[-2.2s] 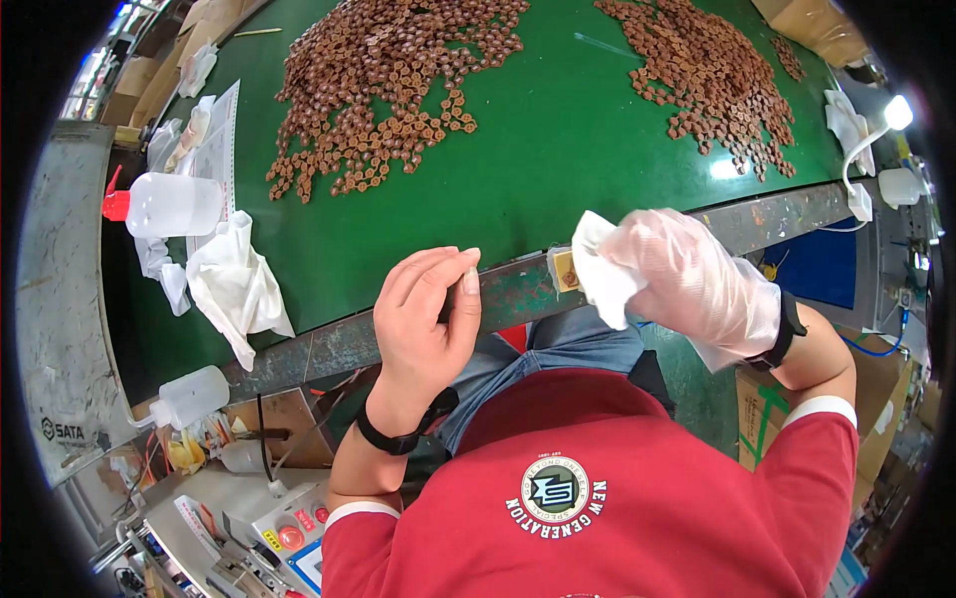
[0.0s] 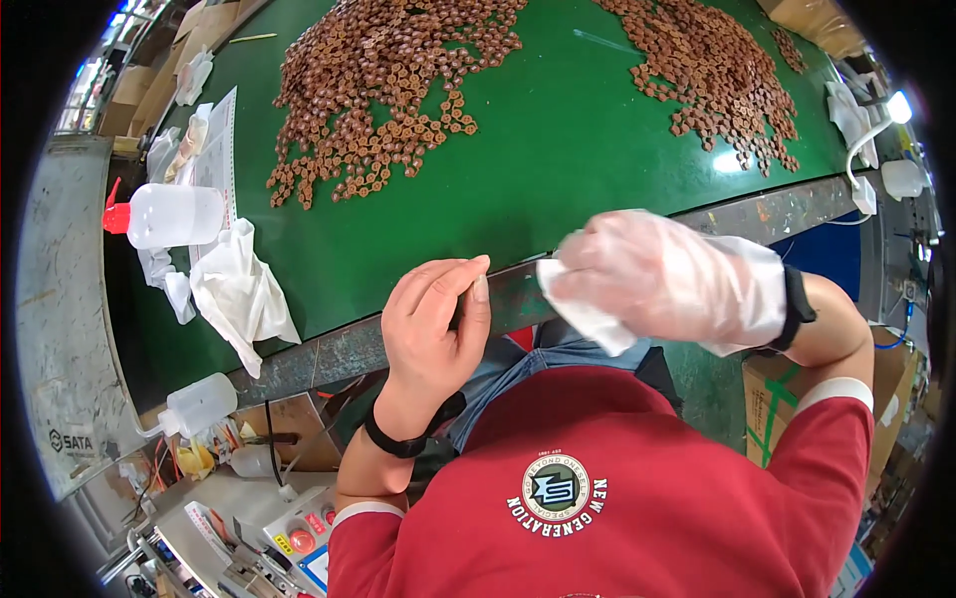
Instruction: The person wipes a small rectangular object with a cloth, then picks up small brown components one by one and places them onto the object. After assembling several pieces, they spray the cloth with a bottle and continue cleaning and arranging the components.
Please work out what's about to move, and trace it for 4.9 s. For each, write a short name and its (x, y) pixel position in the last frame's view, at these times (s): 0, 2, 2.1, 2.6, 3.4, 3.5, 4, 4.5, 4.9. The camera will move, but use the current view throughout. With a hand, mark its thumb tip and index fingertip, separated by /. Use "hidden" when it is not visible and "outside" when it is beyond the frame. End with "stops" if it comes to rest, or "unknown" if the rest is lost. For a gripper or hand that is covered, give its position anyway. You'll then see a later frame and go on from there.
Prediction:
white wiping cloth: (583, 309) (614, 282) (592, 293) (622, 283) (631, 290) (589, 307) (629, 224) (799, 174) (805, 180)
right hand: (599, 307)/(559, 282) (647, 288)/(617, 263) (619, 295)/(583, 275) (644, 291)/(624, 261) (647, 306)/(611, 271) (632, 307)/(590, 276) (649, 249)/(619, 221) (785, 162)/(779, 139) (796, 167)/(788, 144)

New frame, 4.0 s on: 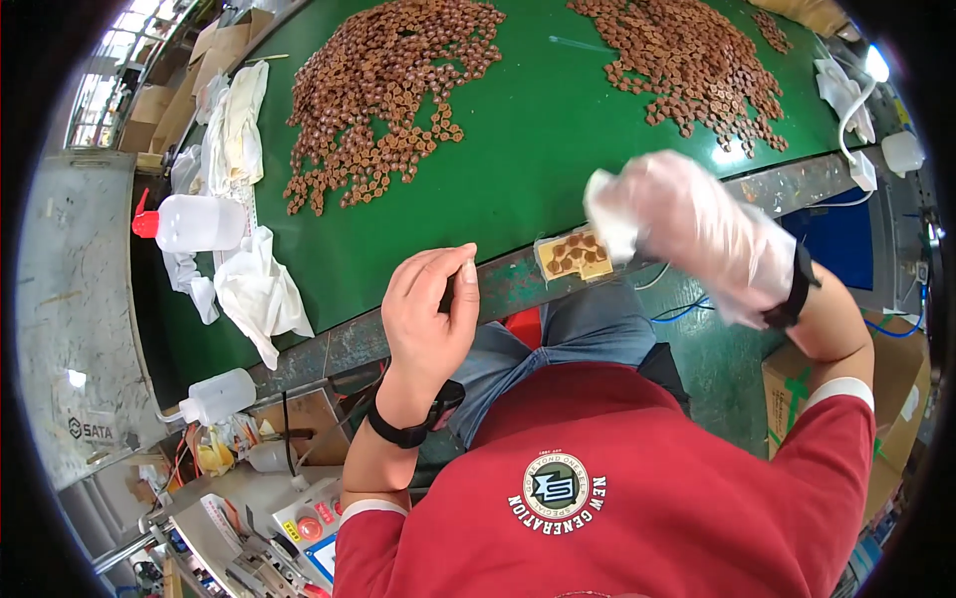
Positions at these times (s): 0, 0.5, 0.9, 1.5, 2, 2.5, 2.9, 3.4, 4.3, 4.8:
white wiping cloth: (609, 214) (781, 149) (790, 156) (787, 162) (786, 159) (786, 150) (789, 155) (789, 157) (776, 147) (775, 146)
bunch of small brown buttons: hidden hidden hidden hidden hidden (592, 256) (598, 247) (590, 253) (571, 253) (571, 253)
left hand: (471, 268)/(470, 249) (565, 271)/(559, 234) (565, 270)/(565, 238) (480, 120)/(486, 83) (438, 150)/(451, 130) (572, 258)/(594, 246) (555, 296)/(578, 245) (549, 316)/(571, 257) (267, 305)/(248, 297) (244, 340)/(224, 316)
right hand: (631, 237)/(598, 212) (764, 139)/(757, 117) (778, 143)/(769, 121) (778, 156)/(770, 129) (772, 146)/(765, 120) (771, 142)/(765, 118) (773, 145)/(769, 122) (770, 146)/(767, 123) (770, 140)/(759, 117) (772, 136)/(765, 110)

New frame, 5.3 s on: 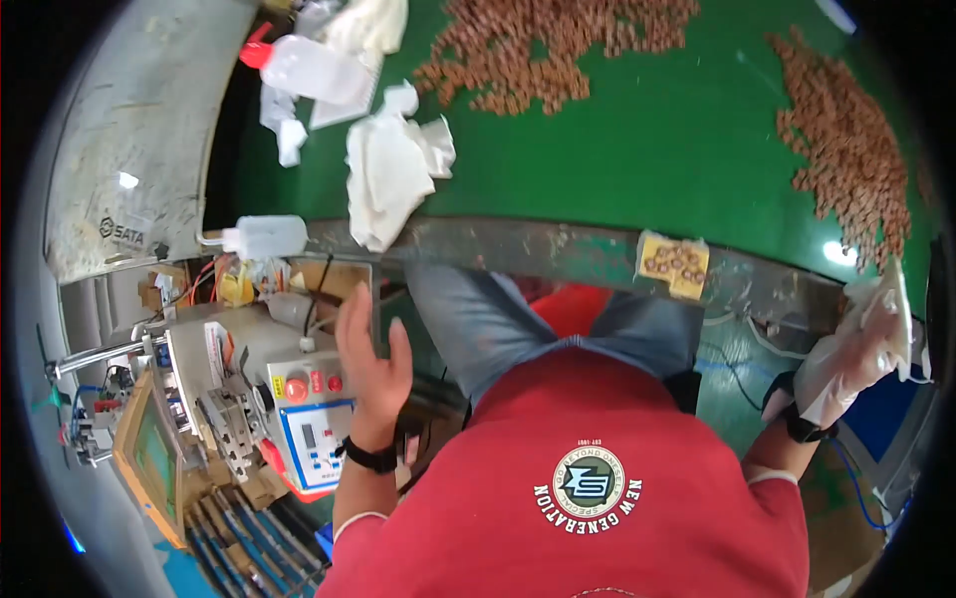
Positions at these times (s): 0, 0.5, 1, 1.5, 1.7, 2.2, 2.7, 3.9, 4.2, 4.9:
white wiping cloth: (889, 314) (883, 323) (870, 316) (881, 273) (881, 261) (685, 291) (677, 293) (698, 296) (761, 287) (714, 288)
left hand: (401, 325)/(370, 290) (431, 372)/(419, 346) (444, 182)/(440, 163) (439, 260)/(445, 248) (439, 321)/(443, 292) (635, 274)/(645, 232) (631, 277)/(638, 241) stops
right hand: (889, 310)/(895, 278) (889, 340)/(892, 296) (861, 314)/(866, 289) (868, 263)/(865, 240) (858, 244)/(858, 214) (710, 299)/(683, 268) (716, 317)/(675, 266) (724, 308)/(701, 276) (743, 307)/(747, 265) (716, 290)/(701, 251)

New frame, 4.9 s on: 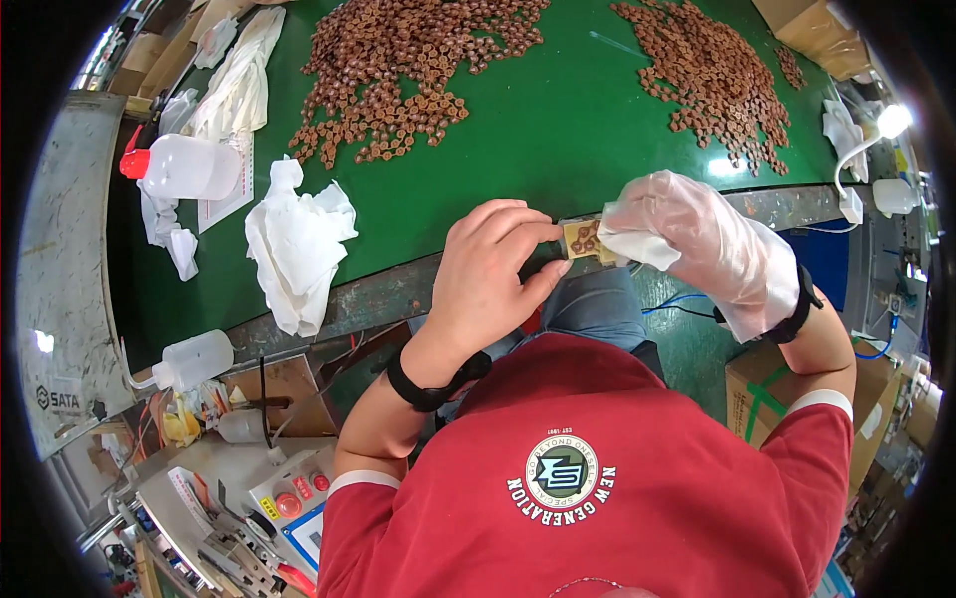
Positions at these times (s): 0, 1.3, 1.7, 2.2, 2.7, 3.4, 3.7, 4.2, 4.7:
white wiping cloth: (635, 244) (595, 266) (586, 265) (625, 250) (631, 234) (630, 259) (626, 251) (563, 282) (576, 255)
right hand: (636, 245)/(611, 218) (630, 261)/(593, 240) (627, 265)/(587, 243) (633, 255)/(603, 229) (635, 244)/(606, 223) (644, 264)/(620, 240) (634, 245)/(620, 219) (590, 268)/(560, 256) (616, 248)/(583, 226)

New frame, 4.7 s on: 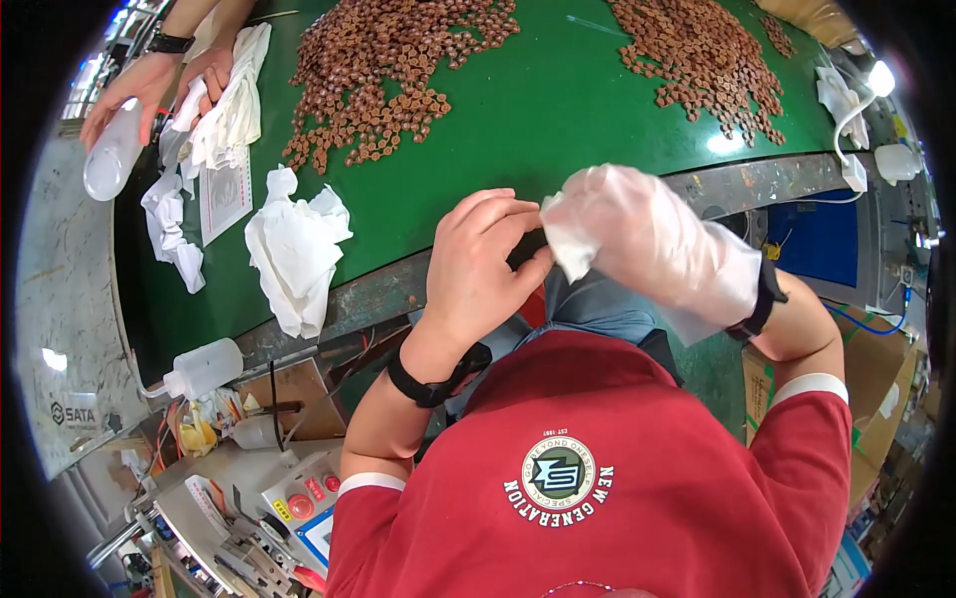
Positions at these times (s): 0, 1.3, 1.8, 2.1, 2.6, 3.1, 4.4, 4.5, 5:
white wiping cloth: (568, 241) (608, 163) (780, 134) (781, 139) (776, 133) (539, 251) (784, 132) stops
left hand: (548, 250)/(539, 221) (546, 248)/(536, 215) (568, 241)/(565, 198) (572, 235)/(568, 197) (571, 234)/(569, 191) (549, 248)/(541, 200) (656, 65)/(632, 30) (606, 23)/outside (419, 122)/(427, 90)
right hand: (609, 231)/(572, 210) (623, 177)/(604, 161) (766, 124)/(758, 102) (773, 129)/(763, 106) (763, 126)/(754, 104) (597, 234)/(583, 211) (776, 122)/(769, 103) (776, 122)/(769, 104) (783, 120)/(772, 102)

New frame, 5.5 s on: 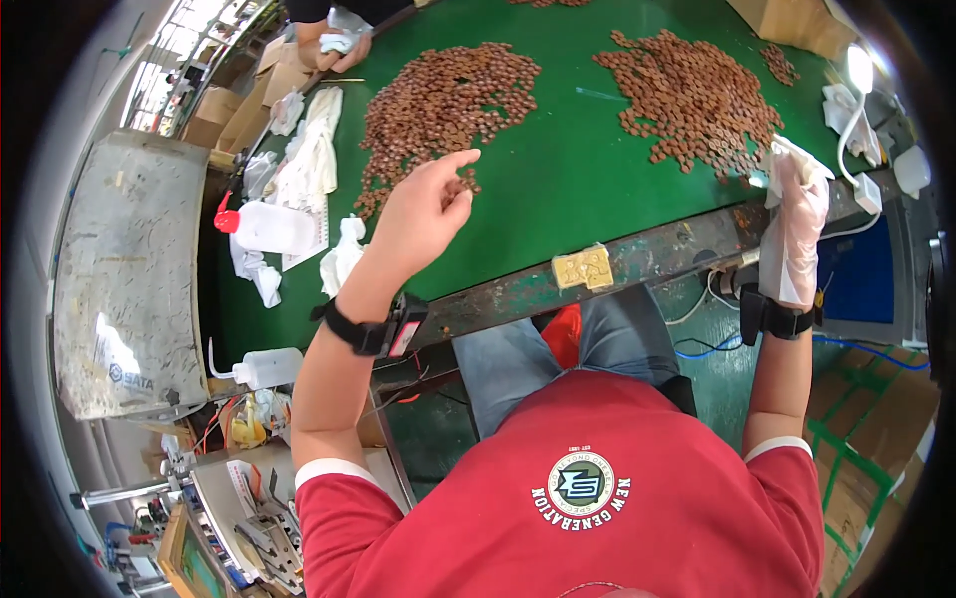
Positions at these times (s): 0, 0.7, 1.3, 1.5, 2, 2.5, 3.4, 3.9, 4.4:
white wiping cloth: (793, 164) (796, 166) (799, 169) (798, 166) (781, 143) (492, 131) (508, 131) (481, 131) (460, 116)
bunch of small brown buttons: (457, 185) (594, 268) (600, 267) (601, 269) (582, 268) stops
left hand: (468, 201)/(475, 185) (582, 270)/(572, 252) (586, 320)/(595, 262) (584, 325)/(594, 265) (553, 332)/(551, 262) (336, 258)/(307, 229) (468, 140)/(462, 131) (425, 117)/(442, 108) (443, 122)/(441, 105)
right hand: (782, 155)/(771, 140) (785, 157)/(776, 141) (786, 159)/(778, 143) (785, 157)/(777, 143) (768, 140)/(757, 127) (502, 131)/(479, 126) (526, 106)/(499, 114) (523, 115)/(516, 118) (527, 101)/(526, 105)

